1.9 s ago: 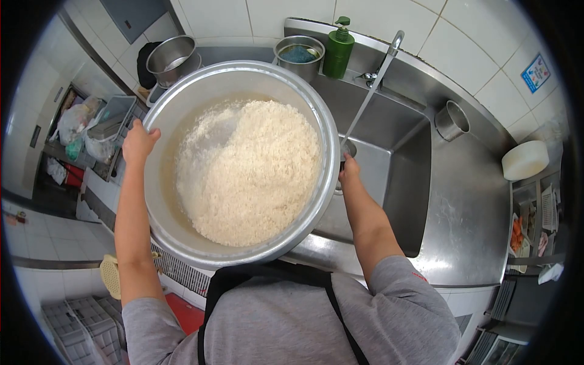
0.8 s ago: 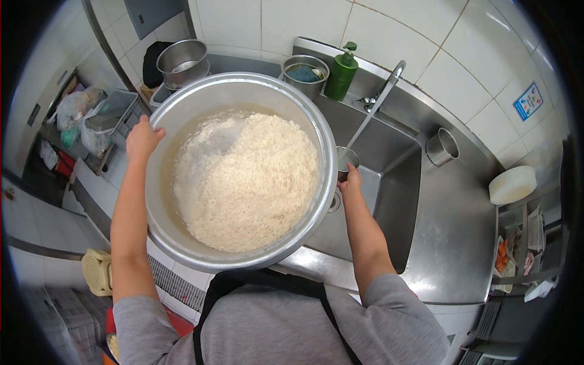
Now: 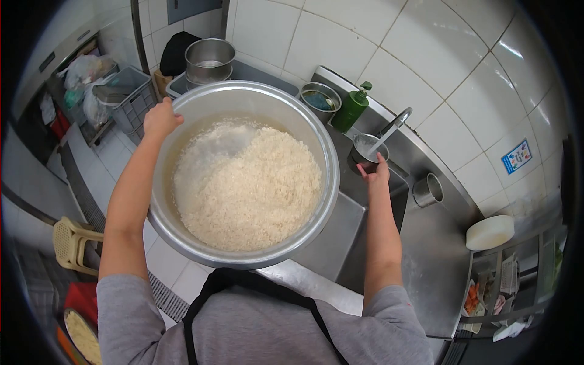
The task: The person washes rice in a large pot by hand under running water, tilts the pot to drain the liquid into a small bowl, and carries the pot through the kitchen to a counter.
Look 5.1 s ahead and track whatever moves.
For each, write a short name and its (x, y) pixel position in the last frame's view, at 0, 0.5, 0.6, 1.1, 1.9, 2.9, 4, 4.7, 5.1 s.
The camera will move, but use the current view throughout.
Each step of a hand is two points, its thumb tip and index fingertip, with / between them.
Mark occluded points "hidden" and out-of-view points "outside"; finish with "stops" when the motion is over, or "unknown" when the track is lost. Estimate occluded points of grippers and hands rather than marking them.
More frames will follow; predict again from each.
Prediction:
small steel bowl: (368, 153) (358, 133) (350, 132) (353, 121) (338, 190) (335, 195) (335, 194) (351, 174) (368, 150)
right hand: (377, 152)/(375, 154) (372, 136)/(377, 128) (363, 135)/(373, 123) (352, 146)/(375, 126) (335, 194)/(333, 194) (330, 198)/(330, 199) (331, 197)/(330, 199) (355, 179)/(351, 179) (377, 155)/(372, 155)

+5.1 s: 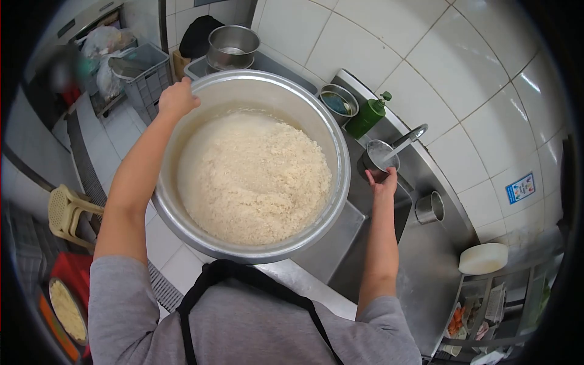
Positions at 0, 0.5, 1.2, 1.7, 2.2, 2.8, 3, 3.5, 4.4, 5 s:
small steel bowl: (379, 160) (371, 140) (370, 151) (348, 193) (346, 195) (343, 196) (344, 197) (346, 195) (366, 174) (385, 156)
right hand: (387, 167)/(382, 165) (383, 154)/(391, 139) (374, 160)/(382, 156) (337, 197)/(337, 193) (334, 199)/(335, 197) (334, 201)/(336, 198) (335, 201)/(337, 199) (338, 200)/(339, 198) (368, 181)/(369, 179) (391, 163)/(397, 159)

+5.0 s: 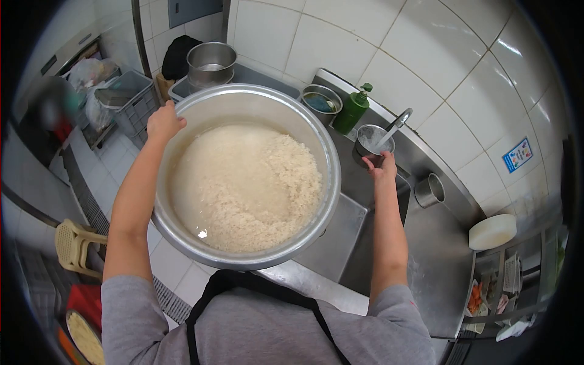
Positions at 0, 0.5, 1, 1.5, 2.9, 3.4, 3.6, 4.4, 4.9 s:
small steel bowl: (373, 146) (347, 131) (358, 129) (347, 187) (339, 194) (341, 191) (343, 186) (361, 161) (376, 141)
right hand: (380, 152)/(386, 148) (360, 147)/(373, 127) (366, 144)/(379, 139) (338, 192)/(335, 191) (330, 198)/(332, 198) (335, 195)/(335, 195) (339, 192)/(340, 192) (368, 167)/(369, 166) (383, 149)/(391, 146)

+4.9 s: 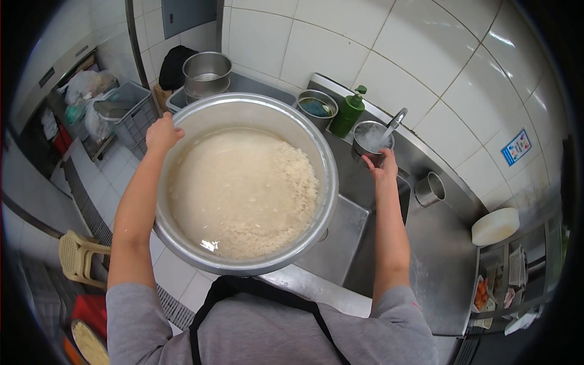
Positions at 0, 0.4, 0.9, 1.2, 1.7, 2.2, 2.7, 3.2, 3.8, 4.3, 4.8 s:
small steel bowl: (372, 143) (340, 133) (357, 122) (345, 177) (338, 196) (338, 197) (338, 197) (338, 197) (347, 178) (365, 156) (364, 136)
right hand: (380, 150)/(388, 147) (355, 146)/(364, 127) (354, 143)/(374, 124) (347, 184)/(346, 182) (335, 202)/(335, 201) (335, 202)/(335, 202) (336, 202)/(336, 202) (337, 202)/(339, 202) (351, 184)/(352, 183) (369, 160)/(372, 159) (374, 148)/(382, 141)

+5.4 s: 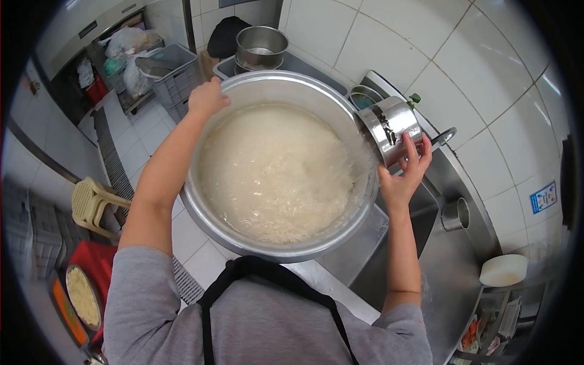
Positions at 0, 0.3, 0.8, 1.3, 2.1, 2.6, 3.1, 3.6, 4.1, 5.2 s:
small steel bowl: (391, 130) (397, 145) (377, 194) (372, 199) (367, 201) (367, 200) (372, 194) (391, 177) (407, 153) (387, 170)
right hand: (387, 162)/(406, 133) (402, 159)/(413, 153) (365, 197)/(361, 192) (360, 201)/(358, 200) (358, 204)/(358, 203) (363, 204)/(364, 204) (374, 199)/(375, 199) (396, 183)/(398, 184) (414, 166)/(419, 159) (390, 174)/(387, 173)

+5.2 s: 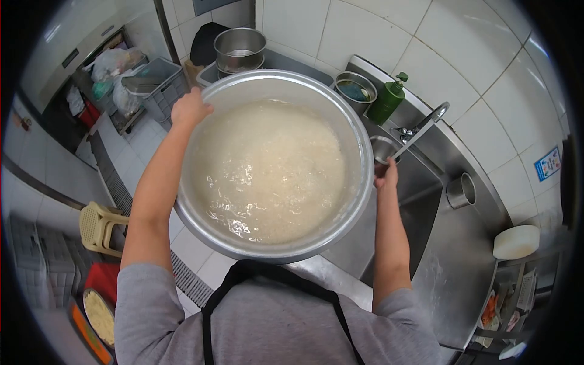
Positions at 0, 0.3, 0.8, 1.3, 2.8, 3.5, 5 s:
large aluminum pot of rice: (275, 166) (276, 167) (278, 169) (279, 169) (278, 165) (270, 166) (347, 225)
small steel bowl: (383, 154) (376, 179) (371, 182) (370, 183) (395, 111) (333, 90) (451, 248)
right hand: (387, 158)/(384, 158) (366, 186)/(365, 186) (362, 190)/(363, 187) (364, 190)/(367, 189) (393, 130)/(391, 124) (339, 105)/(329, 110) (434, 250)/(424, 247)

